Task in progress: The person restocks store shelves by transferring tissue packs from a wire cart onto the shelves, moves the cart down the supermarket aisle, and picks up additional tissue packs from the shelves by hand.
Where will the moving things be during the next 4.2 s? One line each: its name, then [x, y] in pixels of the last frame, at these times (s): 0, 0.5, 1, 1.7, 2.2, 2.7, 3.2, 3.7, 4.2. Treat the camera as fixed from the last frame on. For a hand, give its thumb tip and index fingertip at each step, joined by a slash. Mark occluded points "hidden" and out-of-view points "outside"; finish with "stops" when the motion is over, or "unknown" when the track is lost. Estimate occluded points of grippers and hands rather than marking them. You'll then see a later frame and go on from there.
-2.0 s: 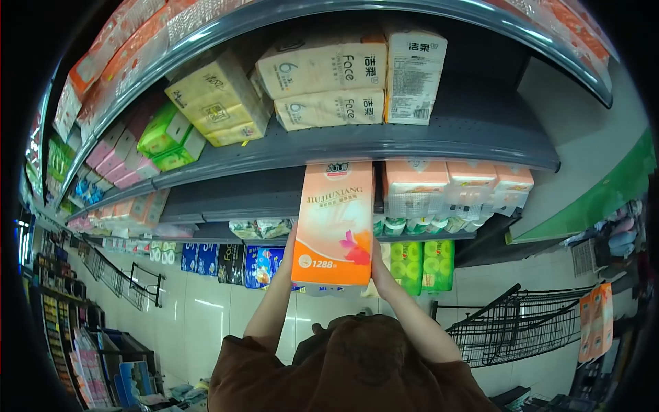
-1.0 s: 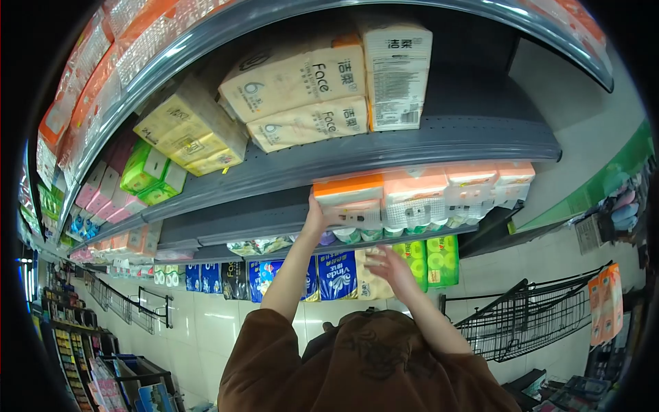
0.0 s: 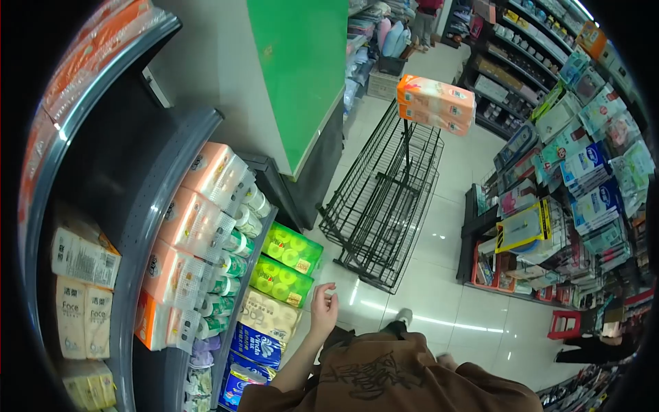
pair of orange tissue packs: [436, 104] [436, 104] [436, 104] [437, 105] [432, 120] [464, 148] [416, 307] [339, 395] [215, 411]
left hand: [335, 297]/[333, 286] [461, 287]/[460, 277] [475, 235]/[473, 227] [458, 173]/[454, 170] [436, 115]/[437, 122] [494, 181]/[472, 156] [489, 342]/[443, 352] outside/[368, 409] outside
right hand: [434, 362]/[436, 362] [469, 293]/[467, 291] [473, 251]/[468, 252] [476, 99]/[470, 101] [465, 106]/[453, 109] [458, 154]/[445, 158] [451, 295]/[431, 295] [351, 379]/[336, 372] [210, 387]/[200, 376]

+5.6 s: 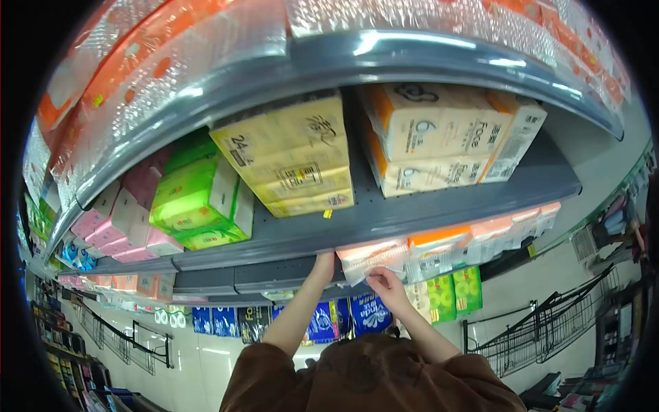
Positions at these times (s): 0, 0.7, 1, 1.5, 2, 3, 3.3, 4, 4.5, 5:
pair of orange tissue packs: [373, 259] [374, 253] [376, 256] [367, 246] stops
left hand: [328, 231]/[335, 226] [335, 223]/[346, 224] [340, 263]/[341, 250] [343, 329]/[340, 321] unknown
right hand: [370, 281]/[370, 274] [372, 264]/[364, 266] [381, 269]/[374, 269] [406, 307]/[402, 305] unknown

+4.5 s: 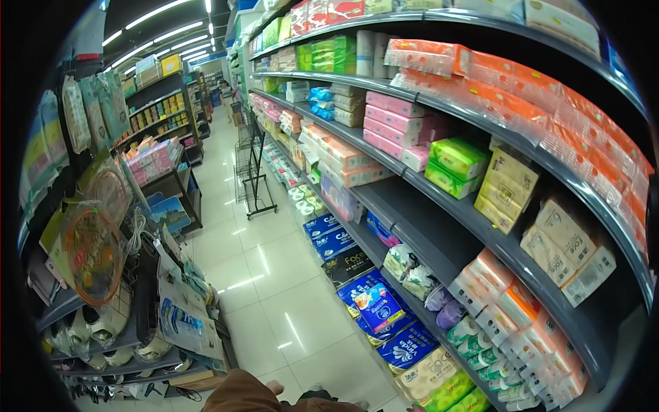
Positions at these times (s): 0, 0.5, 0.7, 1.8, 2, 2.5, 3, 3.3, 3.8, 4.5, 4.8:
left hand: [285, 384]/[284, 385] [295, 374]/[296, 372] [293, 368]/[295, 367] [287, 362]/[289, 362] [289, 369]/[291, 370] [272, 377]/[273, 378] [272, 376]/[275, 377] [264, 380]/[266, 382] [308, 330]/[311, 329] [246, 317]/[246, 322] [244, 263]/[246, 267]
right hand: [409, 403]/[409, 400] [382, 406]/[383, 407] [373, 404]/[375, 404] outside outside outside outside [360, 411]/[360, 411] [372, 408]/[372, 411] [355, 299]/[357, 302] [327, 270]/[328, 274]

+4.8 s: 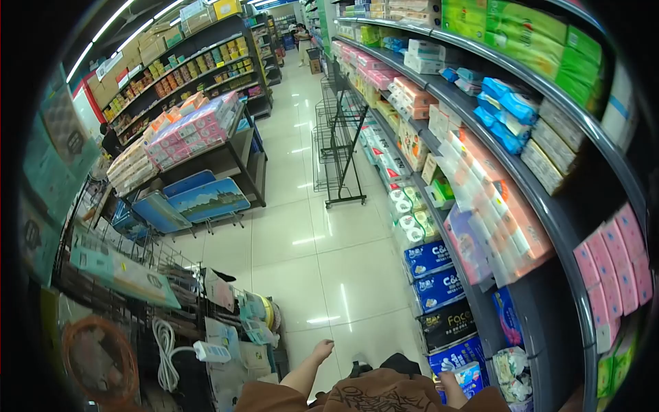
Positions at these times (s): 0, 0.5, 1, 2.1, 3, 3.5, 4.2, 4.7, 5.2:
orange tissue pack: [415, 98] [415, 98] [415, 98] [407, 89] [391, 89] [351, 85] [341, 77] stops
orange tissue pack: [403, 89] [403, 89] [403, 89] [403, 89] [403, 89] hidden hidden [399, 85] [374, 77]
left hand: [332, 344]/[332, 342] [313, 308]/[314, 312] [321, 242]/[321, 245] [321, 120]/[324, 120] [377, 86]/[382, 96] [336, 94]/[338, 100] [330, 78]/[333, 82] [344, 99]/[344, 97] [344, 88]/[351, 93]
right hand: [439, 374]/[437, 375] [426, 302]/[427, 306] [411, 224]/[411, 227] [407, 92]/[415, 91] [368, 94]/[370, 93] [356, 91]/[360, 93] [375, 101]/[375, 104] [398, 86]/[401, 89] [362, 85]/[364, 84]

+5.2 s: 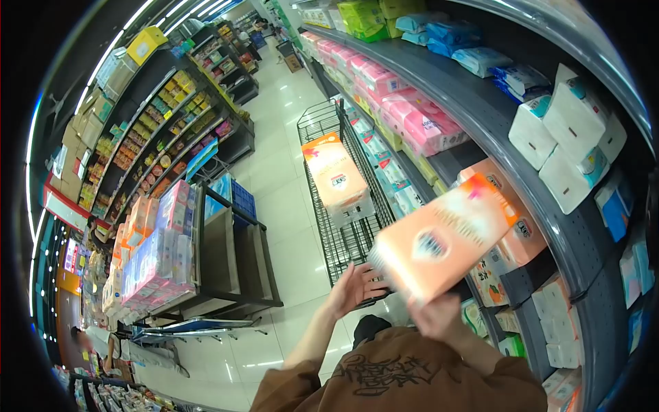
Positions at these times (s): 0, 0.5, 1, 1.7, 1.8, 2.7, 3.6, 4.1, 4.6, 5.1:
orange tissue pack: [445, 239] [393, 249] [330, 167] [337, 163] [335, 163] [334, 148] stops
orange tissue pack: [518, 240] [518, 240] [518, 240] [518, 240] [518, 240] [500, 231] [362, 237] [362, 231] [371, 233] [363, 232]
orange tissue pack: [481, 175] [481, 175] [481, 175] [481, 175] [481, 175] [481, 175] [481, 175] [481, 175] [486, 184] [447, 214]
left hand: [355, 265]/[378, 266] [334, 282]/[348, 254] [312, 184]/[314, 181] [323, 200]/[317, 203] [316, 194]/[314, 199] [323, 253]/[324, 245] [323, 247]/[316, 233] [347, 260]/[335, 239] [348, 262]/[335, 243] [333, 258]/[340, 253]
right hand: [414, 304]/[419, 303] [391, 337]/[396, 335] [449, 273]/[449, 267] [499, 234]/[516, 241] [499, 236]/[518, 240] [500, 236]/[488, 233] [368, 275]/[371, 284] [368, 251]/[366, 260] [492, 202]/[490, 216] [450, 236]/[437, 245]

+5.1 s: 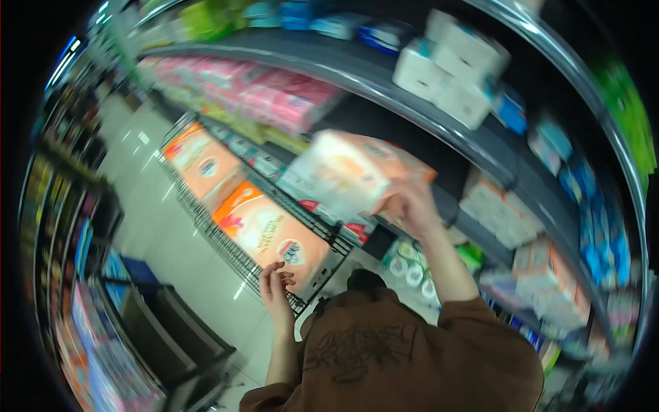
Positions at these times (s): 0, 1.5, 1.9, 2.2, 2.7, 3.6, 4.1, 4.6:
orange tissue pack: [360, 173] [281, 210] stops
black wire cart: [247, 221] [249, 255] [268, 287] [281, 326] [330, 373] outside outside outside
left hand: [275, 273]/[277, 264] [282, 294]/[280, 288] [302, 312]/[299, 306] [332, 346]/[322, 342] [381, 389]/[367, 387] outside outside outside
right hand: [393, 186]/[384, 200] [331, 238]/[321, 224] [350, 252]/[344, 236] [372, 287]/[363, 272] [412, 326]/[411, 319] [481, 383]/[483, 379] [506, 394]/[508, 390] [526, 388]/[528, 385]

